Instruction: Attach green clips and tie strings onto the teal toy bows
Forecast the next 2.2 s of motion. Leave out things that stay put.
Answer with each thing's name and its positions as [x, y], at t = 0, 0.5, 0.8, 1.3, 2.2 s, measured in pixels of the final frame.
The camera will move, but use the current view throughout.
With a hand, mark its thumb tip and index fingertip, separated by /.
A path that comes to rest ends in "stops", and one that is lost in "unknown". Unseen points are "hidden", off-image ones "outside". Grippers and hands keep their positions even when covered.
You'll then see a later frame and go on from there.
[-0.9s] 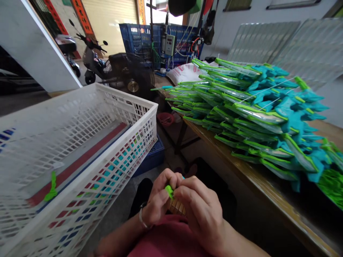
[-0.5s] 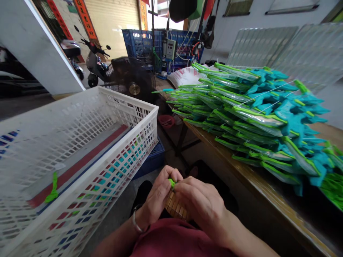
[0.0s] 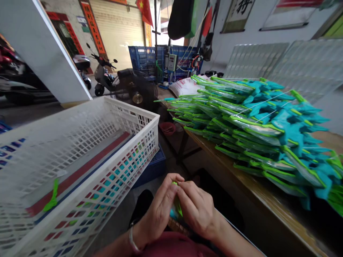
teal toy bow with green tips: [176, 208] [180, 227] [182, 229] stops
white string: [241, 235] [189, 183] [250, 238] [184, 200] [240, 240]
left hand: [174, 184]/[183, 183] [180, 186]/[181, 194] [181, 186]/[180, 192] [180, 185]/[180, 192] [183, 186]/[183, 193]
right hand: [180, 201]/[172, 190] [203, 181]/[198, 185] [184, 195]/[181, 199] [182, 185]/[184, 192] [187, 189]/[186, 198]

